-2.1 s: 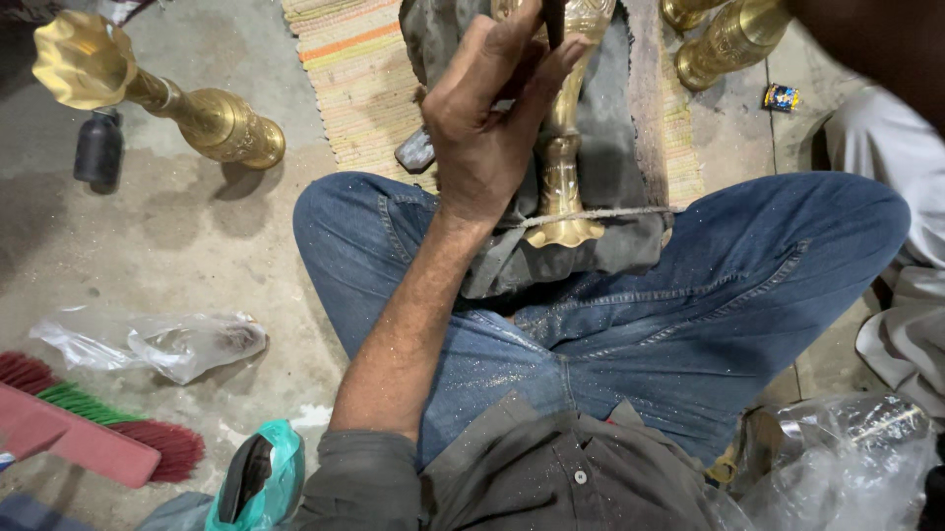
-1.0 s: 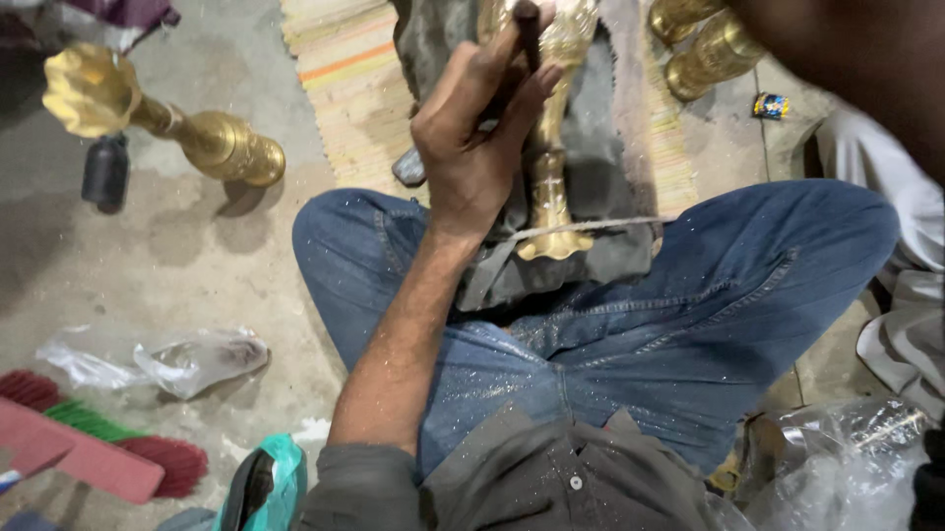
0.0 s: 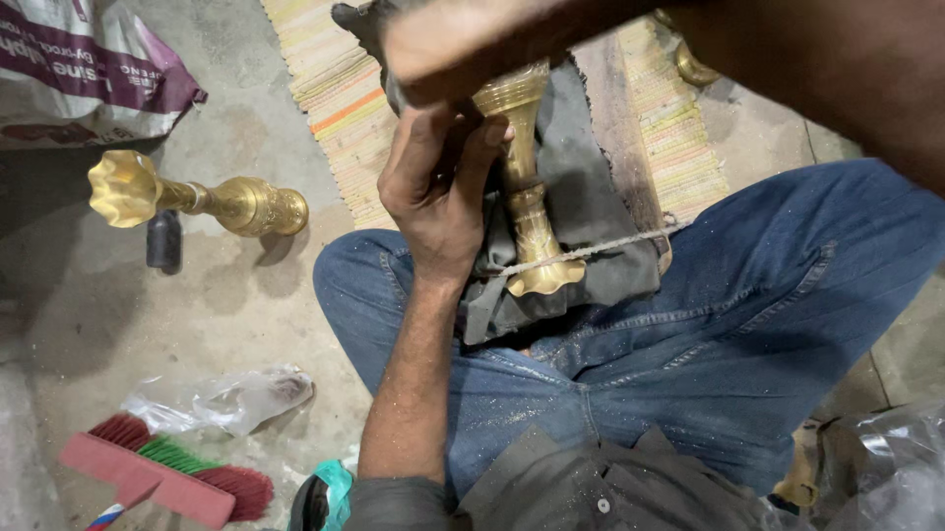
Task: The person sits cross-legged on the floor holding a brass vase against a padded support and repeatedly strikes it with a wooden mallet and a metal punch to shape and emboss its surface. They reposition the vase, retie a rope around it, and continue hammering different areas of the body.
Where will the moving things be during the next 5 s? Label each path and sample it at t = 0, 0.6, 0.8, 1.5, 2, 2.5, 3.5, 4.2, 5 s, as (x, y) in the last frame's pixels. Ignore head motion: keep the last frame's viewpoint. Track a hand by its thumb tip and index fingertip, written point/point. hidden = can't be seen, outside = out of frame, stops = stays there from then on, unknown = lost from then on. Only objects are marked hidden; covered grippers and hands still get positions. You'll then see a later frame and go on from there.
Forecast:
dark metal punch: hidden hidden (485, 96) (501, 108) (500, 100) (506, 102) (518, 107) (509, 96) (502, 88)
wooden mallet: (517, 32) (536, 34) (542, 34) (560, 34) (562, 41) (563, 47) hidden outside outside
left hand: (497, 129)/(471, 88) (513, 128)/(485, 82) (518, 130)/(493, 86) (524, 131)/(504, 96) (526, 137)/(504, 99) (526, 158)/(510, 123) (533, 144)/(515, 83) (513, 138)/(499, 88) (509, 134)/(494, 77)
right hand: (686, 56)/(690, 28) (651, 65)/(654, 36) (641, 63)/(643, 31) (624, 65)/(623, 34) (618, 68)/(615, 36) (617, 58)/(615, 25) unknown

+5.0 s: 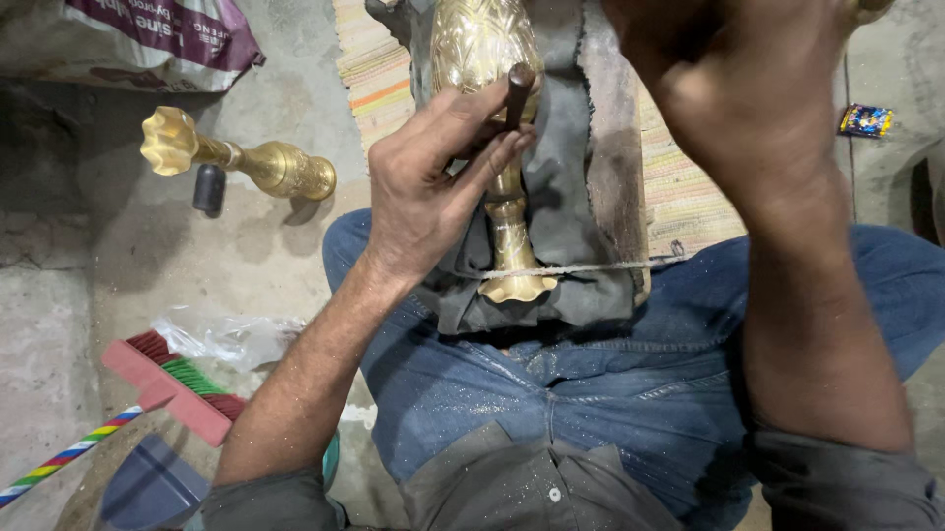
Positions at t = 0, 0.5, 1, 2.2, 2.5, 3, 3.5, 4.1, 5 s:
dark metal punch: (517, 97) (518, 95) (522, 93) (525, 104) (529, 97) (536, 95) (538, 98) (541, 101) (510, 97)
wooden mallet: (682, 27) (680, 20) hidden (563, 44) (567, 50) (574, 59) (581, 67) (587, 57) (597, 42)
left hand: (518, 142)/(509, 86) (519, 143)/(508, 86) (522, 141)/(513, 83) (527, 143)/(522, 98) (529, 143)/(521, 89) (530, 143)/(530, 95) (530, 142)/(528, 101) (530, 143)/(536, 102) (516, 118)/(514, 78)
right hand: (640, 42)/(662, 18) (671, 27)/(663, 17) (676, 38)/(692, 57) (693, 45)/(703, 50) (703, 40)/(703, 42) (693, 43)/(705, 49) (700, 36)/(718, 40) (701, 39)/(723, 35) (705, 40)/(734, 29)

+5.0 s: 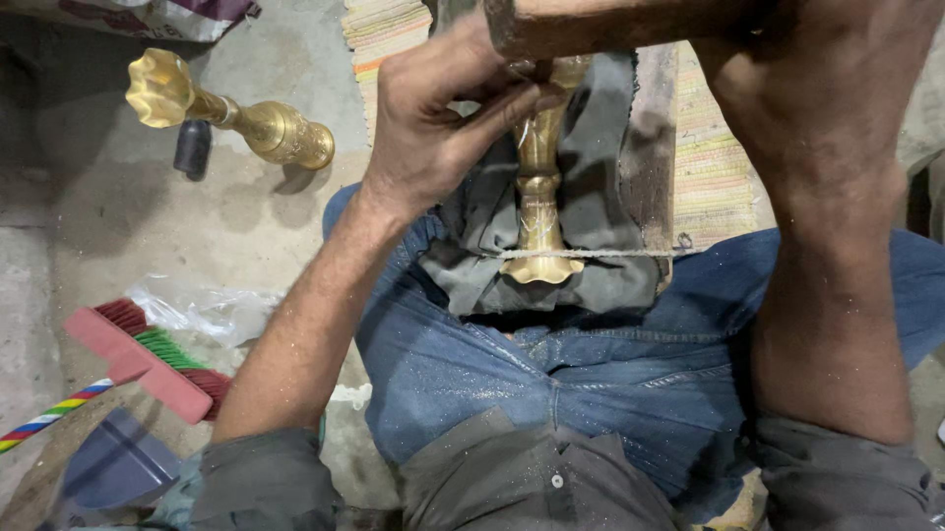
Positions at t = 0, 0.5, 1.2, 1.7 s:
dark metal punch: (542, 69) (560, 58) (562, 48) (557, 71)
wooden mallet: (628, 21) (668, 8) (661, 18) (655, 25)
left hand: (545, 94)/(550, 48) (561, 104)/(562, 46) stops
right hand: (739, 28)/(772, 18) (782, 24)/(805, 18) (813, 39)/(821, 19) (784, 31)/(791, 11)

